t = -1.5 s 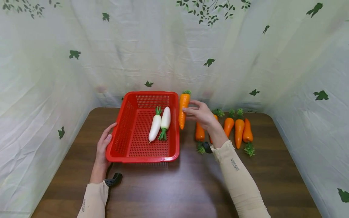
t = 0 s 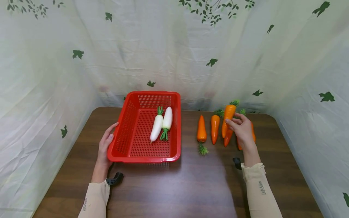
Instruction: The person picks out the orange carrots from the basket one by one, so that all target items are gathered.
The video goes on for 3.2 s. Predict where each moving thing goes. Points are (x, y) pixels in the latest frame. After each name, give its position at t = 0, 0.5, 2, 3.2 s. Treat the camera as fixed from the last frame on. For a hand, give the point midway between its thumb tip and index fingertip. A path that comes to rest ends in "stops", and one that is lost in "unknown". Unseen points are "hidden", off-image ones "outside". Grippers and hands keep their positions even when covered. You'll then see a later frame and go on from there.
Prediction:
orange carrot: (228, 119) (246, 120) (259, 130) (260, 128)
right hand: (225, 116) (243, 119) (256, 129) (249, 128)

